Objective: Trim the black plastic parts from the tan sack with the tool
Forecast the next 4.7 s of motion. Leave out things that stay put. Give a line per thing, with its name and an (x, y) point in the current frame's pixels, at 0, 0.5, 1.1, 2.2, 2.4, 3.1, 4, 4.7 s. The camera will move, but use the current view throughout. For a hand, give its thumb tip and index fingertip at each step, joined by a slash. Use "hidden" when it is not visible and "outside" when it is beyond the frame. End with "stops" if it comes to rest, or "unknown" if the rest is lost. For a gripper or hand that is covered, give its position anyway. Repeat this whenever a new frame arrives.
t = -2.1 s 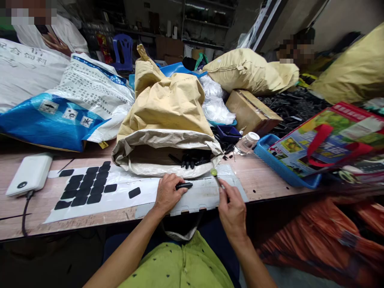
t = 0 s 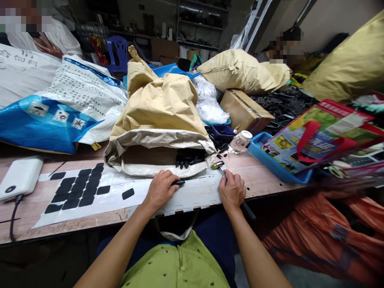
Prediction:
small mallet with yellow-green head: (224, 176) (214, 180) (189, 189) (228, 172) (228, 172) (229, 172) (230, 171) (188, 193)
black plastic part: (178, 182) (177, 183) (175, 182) (193, 234) (181, 230) hidden hidden hidden
left hand: (177, 186)/(179, 182) (178, 186)/(178, 182) (177, 185)/(178, 177) (189, 232)/(194, 233) (177, 229)/(179, 229) (177, 158)/(176, 160) (178, 187)/(178, 183) (179, 186)/(179, 184)
right hand: (224, 177)/(225, 172) (217, 184)/(214, 178) (192, 192)/(188, 183) (228, 174)/(229, 169) (228, 174)/(229, 169) (228, 174)/(229, 169) (230, 174)/(229, 168) (192, 197)/(186, 187)

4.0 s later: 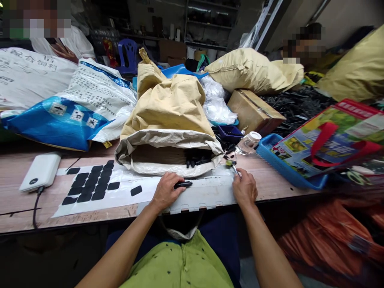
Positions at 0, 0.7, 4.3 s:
small mallet with yellow-green head: (238, 173) (195, 193) (237, 174)
right hand: (237, 176)/(237, 170) (199, 197)/(193, 187) (231, 175)/(232, 166)

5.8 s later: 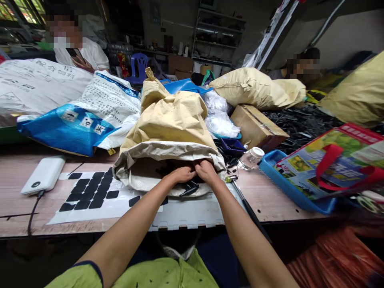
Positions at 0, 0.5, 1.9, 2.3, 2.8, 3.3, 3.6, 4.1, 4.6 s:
small mallet with yellow-green head: (246, 205) (246, 205) (246, 205) (246, 205) (241, 196) (226, 209) (206, 216) (200, 217) (226, 205)
bunch of black plastic parts: (190, 184) (190, 182) (190, 171) (193, 169) (186, 169) stops
black plastic part: hidden hidden hidden hidden (182, 173) (187, 202) stops
left hand: (199, 172)/(196, 175) (197, 178)/(194, 176) (188, 181)/(186, 167) (188, 178)/(186, 169) (182, 174)/(183, 172) (188, 205)/(189, 200) stops
right hand: (194, 163)/(194, 164) (195, 168)/(198, 171) (200, 172)/(204, 159) (199, 173)/(204, 160) (240, 197)/(240, 192) (232, 218)/(227, 209) (211, 227)/(206, 211) (205, 228)/(200, 212) (231, 213)/(229, 203)

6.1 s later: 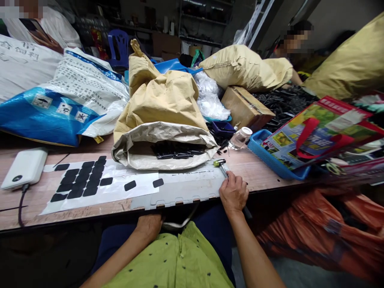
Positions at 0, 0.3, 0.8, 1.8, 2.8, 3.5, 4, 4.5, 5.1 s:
small mallet with yellow-green head: (226, 174) (226, 174) (226, 172) (199, 187) (217, 179) (229, 174) stops
black plastic part: hidden hidden (167, 154) (179, 182) (180, 182) (190, 224) hidden hidden hidden
black plastic part: hidden hidden hidden hidden hidden hidden hidden (185, 156) (181, 182)
left hand: (163, 218)/(165, 216) (182, 180)/(182, 178) (167, 156)/(165, 155) (181, 184)/(180, 180) (180, 184)/(181, 180) (187, 223)/(189, 223) (171, 223)/(176, 220) (181, 157)/(182, 154) (183, 182)/(182, 180)
right hand: (228, 179)/(229, 172) (228, 179)/(229, 172) (228, 178)/(229, 172) (203, 195)/(198, 184) (221, 186)/(219, 176) (231, 179)/(230, 172) stops

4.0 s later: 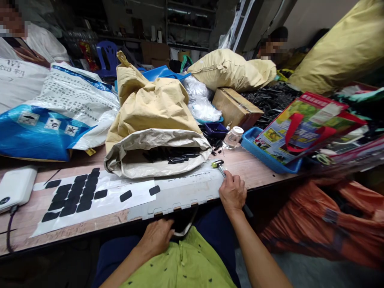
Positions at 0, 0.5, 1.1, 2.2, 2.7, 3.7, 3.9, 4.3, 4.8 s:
small mallet with yellow-green head: (224, 174) (224, 174) (224, 173) (186, 194) (194, 191) (223, 172) stops
black plastic part: hidden (180, 160) (178, 187) (173, 187) (176, 185) (188, 232) hidden hidden hidden
left hand: (172, 231)/(177, 226) (176, 162)/(177, 159) (180, 187)/(179, 185) (177, 188)/(177, 186) (177, 188)/(179, 184) (183, 234)/(188, 230) (170, 225)/(176, 218) (172, 179)/(178, 176) (149, 156)/(150, 154)
right hand: (227, 179)/(226, 172) (227, 179)/(227, 172) (227, 179)/(227, 172) (193, 202)/(186, 189) (200, 198)/(194, 187) (226, 176)/(225, 169) stops

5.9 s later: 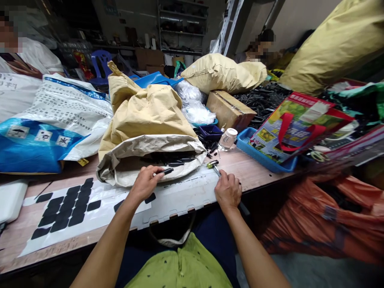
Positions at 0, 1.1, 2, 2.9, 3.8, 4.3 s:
small mallet with yellow-green head: (219, 174) (207, 189) (195, 198) (202, 197) (201, 200) (200, 201)
black plastic part: (166, 171) (182, 189) (182, 191) (181, 188) (181, 192) (181, 192)
left hand: (162, 173)/(165, 171) (177, 189)/(180, 185) (176, 192)/(183, 190) (177, 189)/(180, 192) (178, 196)/(180, 191) (180, 195)/(179, 192)
right hand: (222, 178)/(221, 171) (211, 193)/(206, 185) (203, 207)/(196, 193) (206, 204)/(201, 192) (206, 207)/(200, 195) (205, 208)/(199, 197)

